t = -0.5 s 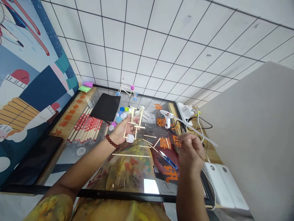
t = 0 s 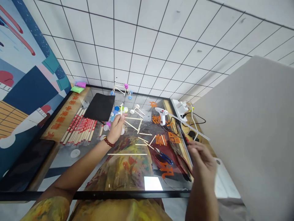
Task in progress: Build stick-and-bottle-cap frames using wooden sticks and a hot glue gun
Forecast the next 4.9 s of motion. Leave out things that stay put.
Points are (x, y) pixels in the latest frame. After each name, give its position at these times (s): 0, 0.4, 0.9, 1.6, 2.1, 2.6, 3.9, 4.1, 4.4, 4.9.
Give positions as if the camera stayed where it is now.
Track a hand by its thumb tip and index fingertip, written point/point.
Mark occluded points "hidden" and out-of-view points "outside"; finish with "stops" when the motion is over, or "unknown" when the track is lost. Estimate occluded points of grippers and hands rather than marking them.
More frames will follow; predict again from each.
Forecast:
wooden stick frame with white bottle cap: (130, 124) (130, 121) (132, 123) (134, 123) (135, 126) (135, 126) (116, 108) (116, 109) (117, 109) (122, 114)
left hand: (123, 114)/(127, 114) (124, 117)/(127, 116) (128, 120)/(130, 123) (131, 123)/(131, 123) (133, 126)/(133, 125) (133, 126)/(134, 126) (117, 108)/(116, 110) (117, 108)/(115, 110) (118, 108)/(116, 110) (123, 113)/(121, 115)
right hand: (197, 151)/(195, 152) (148, 134)/(142, 133) (139, 130)/(138, 127) (142, 129)/(143, 124) (140, 130)/(139, 128) (143, 128)/(142, 128) (142, 113)/(142, 113) (143, 112)/(143, 113) (143, 112)/(143, 112) (141, 114)/(140, 115)

